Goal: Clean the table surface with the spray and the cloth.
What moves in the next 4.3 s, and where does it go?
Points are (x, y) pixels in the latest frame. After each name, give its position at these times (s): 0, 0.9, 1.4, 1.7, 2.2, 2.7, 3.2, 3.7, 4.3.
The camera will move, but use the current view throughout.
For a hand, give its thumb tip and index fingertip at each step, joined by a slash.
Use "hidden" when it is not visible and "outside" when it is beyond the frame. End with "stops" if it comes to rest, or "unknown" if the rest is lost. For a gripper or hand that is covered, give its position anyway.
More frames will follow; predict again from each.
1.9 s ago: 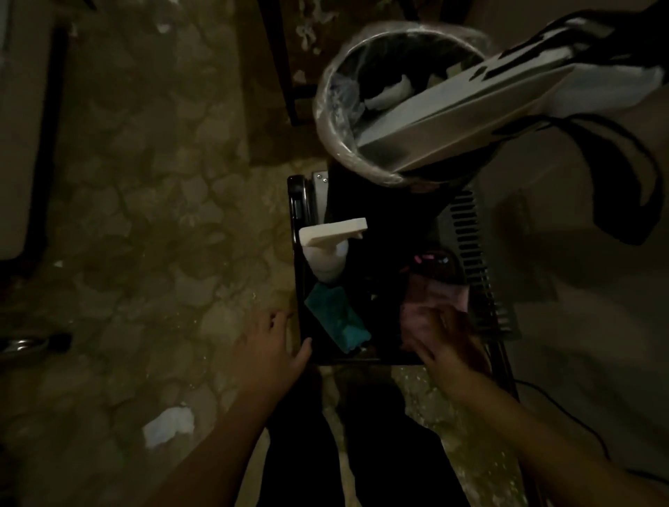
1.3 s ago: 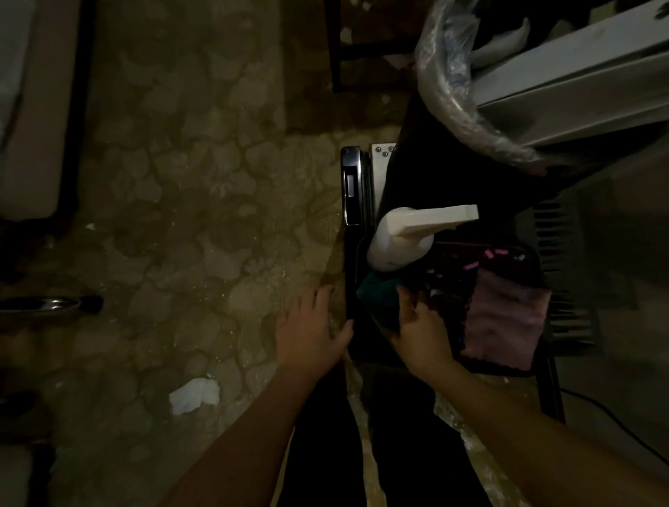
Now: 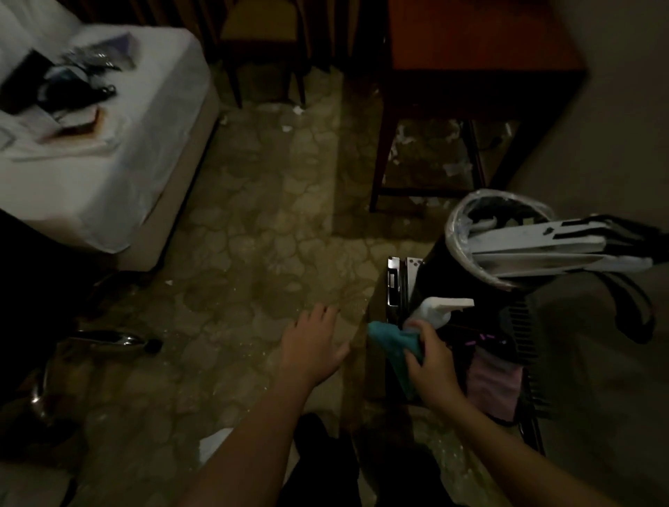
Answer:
teal cleaning cloth: (398, 350) (353, 137) (353, 30) outside outside (439, 30) outside outside (448, 20)
left hand: (352, 334)/(337, 303) (312, 134)/(305, 116) (322, 38)/(323, 25) outside outside (446, 15)/(453, 16) (457, 4)/(466, 5) (448, 6)/(458, 7) (448, 13)/(457, 14)
right hand: (407, 351)/(404, 324) (359, 140)/(362, 121) (362, 38)/(367, 21) outside (447, 3)/(458, 1) (447, 32)/(457, 33) (459, 0)/outside outside (451, 27)/(464, 26)

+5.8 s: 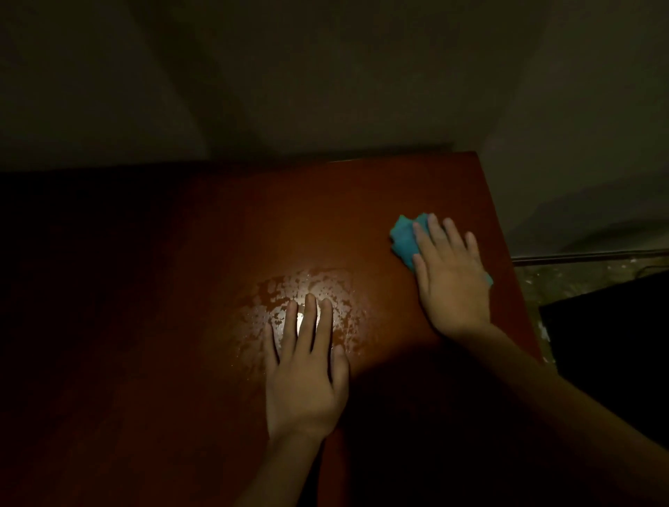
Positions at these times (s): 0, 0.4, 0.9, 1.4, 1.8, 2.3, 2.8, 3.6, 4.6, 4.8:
teal cleaning cloth: (414, 243) (459, 307) (448, 409) outside outside outside (383, 371) (317, 274) outside outside
left hand: (336, 341)/(323, 302) (340, 343)/(323, 296) (340, 419)/(328, 373) outside/(325, 466) outside/(322, 463) outside/(309, 448) (231, 400)/(224, 350) (202, 335)/(203, 293) outside/(171, 484) outside
right hand: (416, 251)/(420, 223) (470, 317)/(468, 279) (460, 423)/(447, 374) outside outside outside (389, 391)/(389, 349) (317, 285)/(326, 252) outside outside/(300, 480)

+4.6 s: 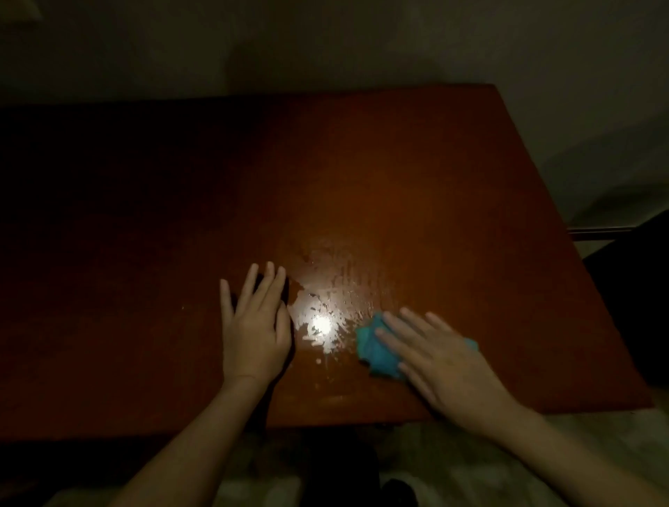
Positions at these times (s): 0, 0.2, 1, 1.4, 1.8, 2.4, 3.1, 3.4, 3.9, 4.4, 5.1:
teal cleaning cloth: (385, 346) (368, 294) (353, 264) (305, 158) (309, 214) (310, 278) (310, 315) (291, 261) (246, 160) (245, 198) (205, 332)
left hand: (283, 299)/(280, 267) (277, 318)/(270, 282) (237, 252)/(227, 222) (224, 195)/(219, 170) (226, 189)/(225, 165) (200, 279)/(197, 244) (185, 326)/(186, 285) (176, 268)/(174, 234) (163, 175)/(166, 157) (162, 181)/(164, 158) (126, 336)/(133, 294)
right hand: (397, 357)/(381, 326) (372, 306)/(371, 280) (361, 272)/(360, 251) (304, 161)/(311, 147) (315, 217)/(313, 199) (312, 284)/(314, 263) (313, 327)/(316, 300) (295, 268)/(300, 247) (246, 165)/(254, 153) (247, 203)/(254, 188) (209, 345)/(212, 315)

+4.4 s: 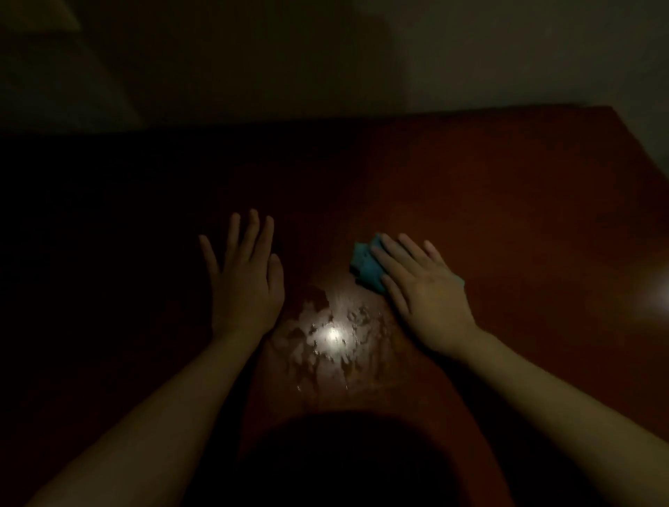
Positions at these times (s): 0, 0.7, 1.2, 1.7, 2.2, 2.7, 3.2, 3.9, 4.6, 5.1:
teal cleaning cloth: (374, 264) (383, 467) (435, 487) (379, 343) (297, 213) (298, 260) (287, 360) outside (260, 257) (194, 322)
left hand: (277, 252)/(264, 216) (306, 506)/(284, 428) (305, 504)/(253, 433) (245, 374)/(219, 326) (200, 265)/(190, 227) (194, 295)/(185, 255) (183, 372)/(165, 322) (164, 492)/(144, 427) (92, 271)/(83, 235) (102, 245)/(102, 212)
right hand: (385, 275)/(379, 248) (401, 491)/(380, 438) (454, 506)/(428, 446) (390, 356)/(382, 316) (301, 223)/(306, 198) (305, 272)/(305, 241) (295, 379)/(291, 337) outside (262, 267)/(270, 237) (204, 329)/(197, 300)

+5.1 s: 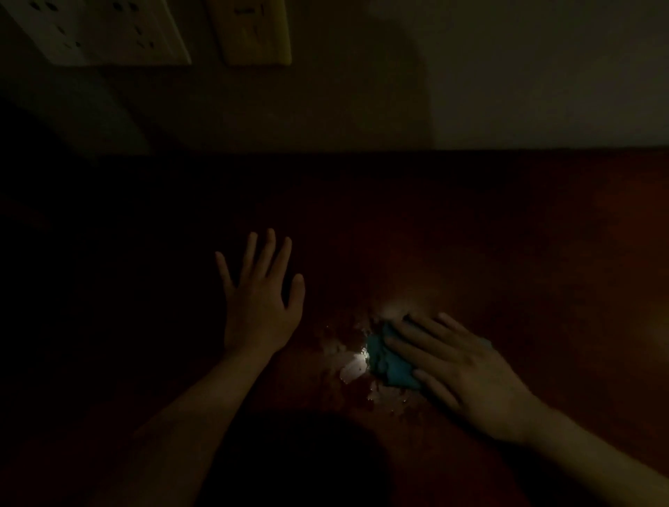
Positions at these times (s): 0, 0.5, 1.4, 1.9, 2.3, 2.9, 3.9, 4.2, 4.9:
teal cleaning cloth: (396, 356) (401, 432) outside outside (370, 342) (297, 376) outside outside (308, 454)
left hand: (301, 271)/(285, 236) (300, 359)/(275, 309) outside outside/(232, 465) (216, 381)/(193, 329) (216, 307)/(206, 260) outside/(179, 440) outside (143, 499)/(123, 421)
right hand: (414, 365)/(391, 332) (422, 447)/(394, 403) outside outside/(420, 466) (383, 357)/(373, 313) (313, 386)/(296, 350) outside outside (318, 477)/(315, 419)

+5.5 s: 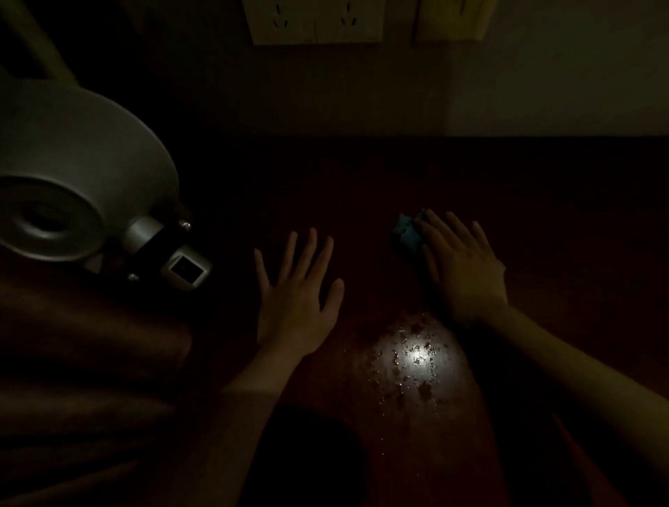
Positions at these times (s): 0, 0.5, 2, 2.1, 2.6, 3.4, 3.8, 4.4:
teal cleaning cloth: (413, 234) (407, 293) (391, 485) (379, 431) (350, 273) (323, 376) (321, 450) outside
left hand: (341, 277)/(327, 232) (335, 274)/(326, 230) outside/(259, 490) outside/(263, 488) (309, 343)/(279, 286) (276, 368)/(265, 312) (243, 479)/(226, 407) (206, 474)/(182, 420)
right hand: (423, 247)/(421, 218) (421, 306)/(411, 274) outside/(392, 446) (397, 454)/(386, 399) (360, 287)/(358, 252) (337, 395)/(326, 355) (332, 482)/(322, 421) outside

